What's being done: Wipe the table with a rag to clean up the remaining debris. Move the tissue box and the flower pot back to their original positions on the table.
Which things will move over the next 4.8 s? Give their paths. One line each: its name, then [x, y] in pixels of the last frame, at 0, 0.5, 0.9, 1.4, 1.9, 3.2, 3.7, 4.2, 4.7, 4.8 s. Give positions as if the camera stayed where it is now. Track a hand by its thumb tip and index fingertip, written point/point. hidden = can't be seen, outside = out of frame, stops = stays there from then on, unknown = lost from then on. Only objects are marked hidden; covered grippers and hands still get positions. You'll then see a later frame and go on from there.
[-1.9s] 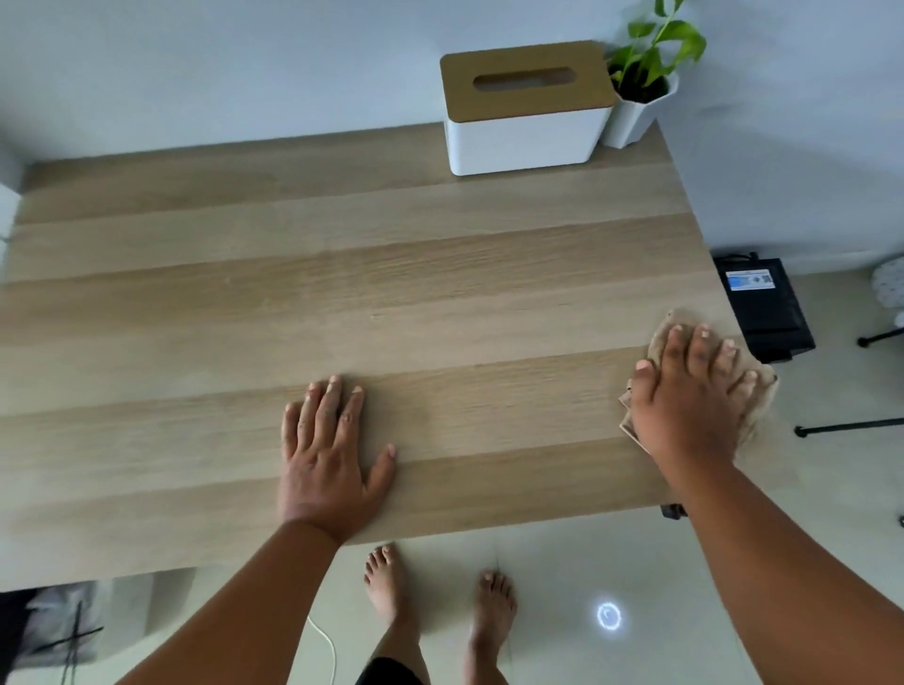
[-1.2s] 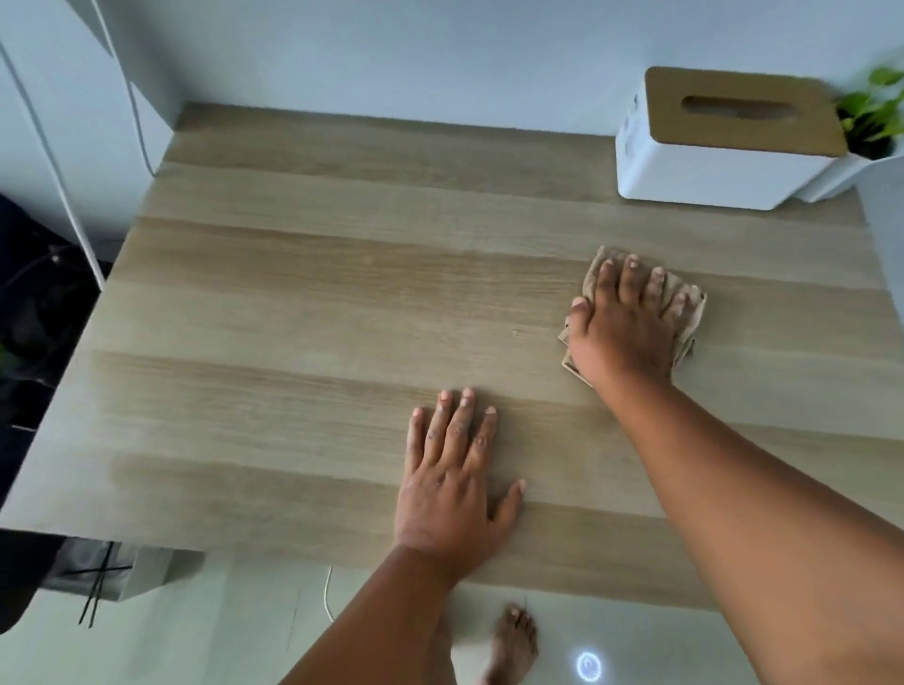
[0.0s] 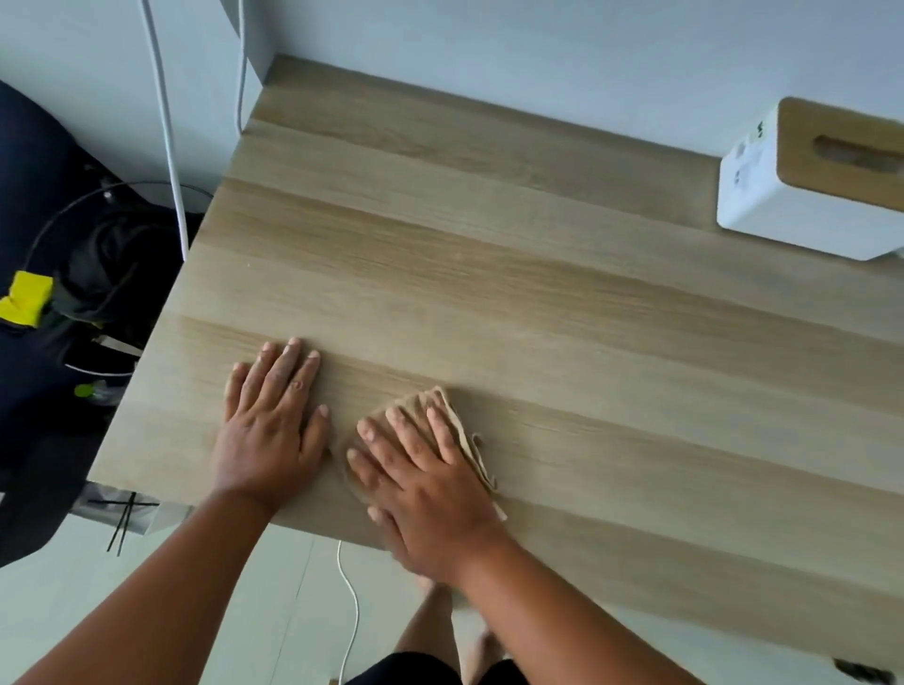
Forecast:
beige cloth rag: [424, 463] [721, 454] [698, 519] [896, 562] [890, 511] stops
white tissue box with wooden lid: [819, 178] [819, 178] [819, 178] [819, 178] [819, 178] [807, 169] [682, 136] [553, 116] [506, 108] [505, 105]
left hand: [319, 407]/[309, 355] [446, 410]/[428, 355] [552, 406]/[538, 351] [720, 441]/[695, 386] [761, 381]/[711, 363] [787, 168]/[751, 129] [649, 140]/[623, 95] [509, 118]/[490, 65] [462, 111]/[432, 63] [462, 103]/[431, 59]
right hand: [377, 504]/[358, 446] [678, 440]/[696, 399] [664, 534]/[669, 471] [847, 565]/[868, 503] [896, 416]/[892, 394] outside [769, 164]/[811, 151] [615, 138]/[659, 131] [558, 127]/[606, 121] [557, 124]/[606, 119]

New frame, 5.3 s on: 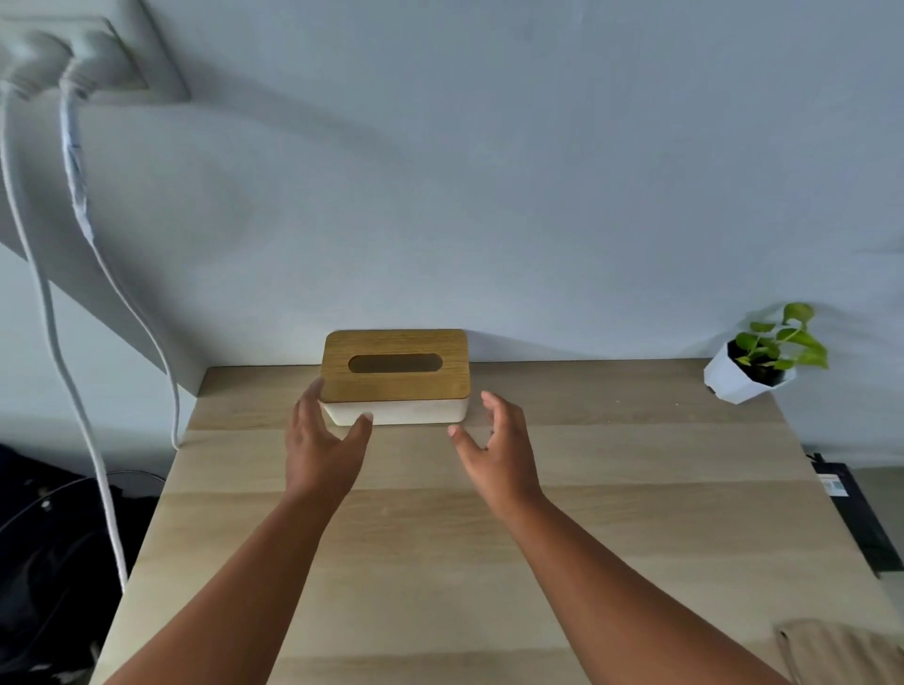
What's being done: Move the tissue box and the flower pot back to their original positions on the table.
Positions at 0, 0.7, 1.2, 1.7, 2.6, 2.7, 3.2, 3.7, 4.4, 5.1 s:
beige cloth rag: [843, 658] [843, 658] outside [777, 575] [600, 505] [646, 503] [605, 407] [652, 396] [604, 449] [636, 433]
left hand: [364, 415]/[317, 380] [527, 562]/[491, 505] [569, 583]/[515, 527] [551, 572]/[505, 517] stops
right hand: [455, 424]/[487, 391] [674, 575]/[683, 543] outside/[857, 675] [753, 578]/[749, 531] [589, 528]/[573, 489] [630, 521]/[615, 482] [575, 413]/[577, 385] [623, 392]/[640, 369] [589, 460]/[575, 428] [615, 438]/[615, 408]

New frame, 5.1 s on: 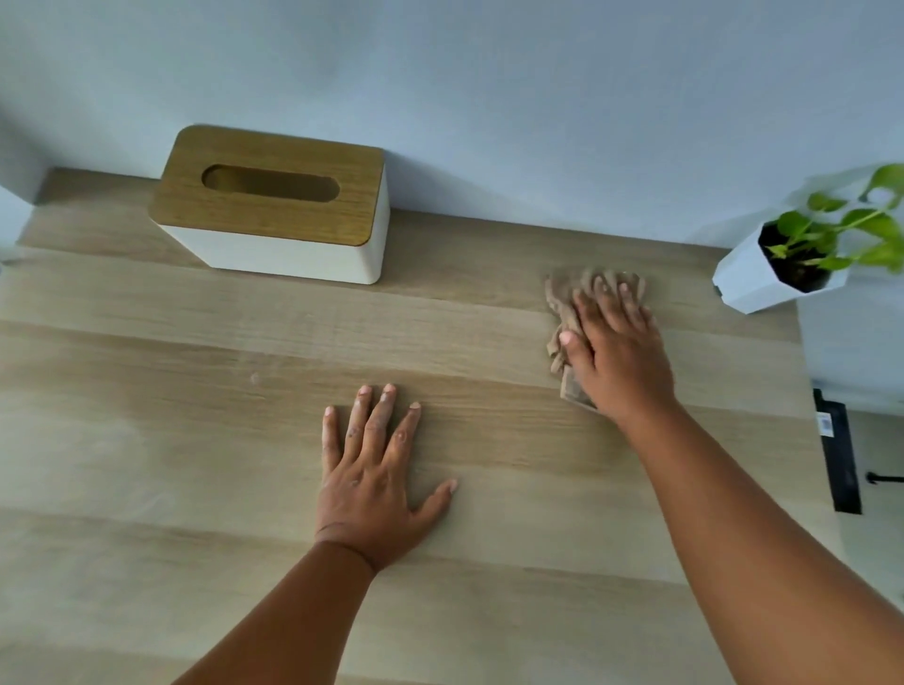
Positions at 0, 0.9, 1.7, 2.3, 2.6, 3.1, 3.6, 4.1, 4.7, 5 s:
beige cloth rag: [596, 331] [627, 310] [683, 531] outside outside outside stops
white flower pot with green plant: [775, 267] [775, 267] [775, 267] [775, 267] [775, 267] [775, 267] [775, 267] [782, 269] [760, 287] [718, 291]
right hand: [569, 333]/[582, 296] [583, 314]/[602, 282] [634, 543]/[639, 488] outside/[755, 651] outside [743, 581]/[756, 545] [772, 331]/[827, 315] [745, 279]/[832, 265] [720, 305]/[803, 290] [679, 312]/[763, 290]

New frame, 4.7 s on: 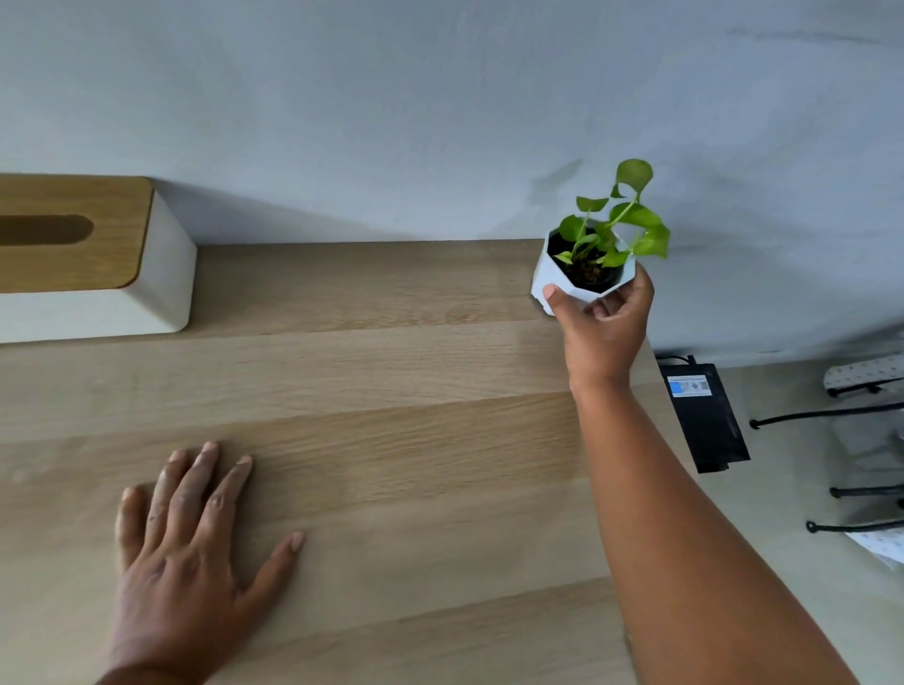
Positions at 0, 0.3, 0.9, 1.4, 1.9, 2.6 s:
white flower pot with green plant: [585, 268] [548, 278] [406, 293] [277, 267] [263, 255] [248, 254]
left hand: [294, 541]/[242, 463] [292, 541]/[239, 465] [286, 540]/[242, 470] [57, 587]/[6, 508] [65, 585]/[11, 505] [69, 585]/[14, 507]
right hand: [548, 290]/[617, 263] [511, 303]/[582, 269] [355, 321]/[434, 272] [218, 303]/[297, 248] [201, 287]/[288, 239] [184, 288]/[273, 239]

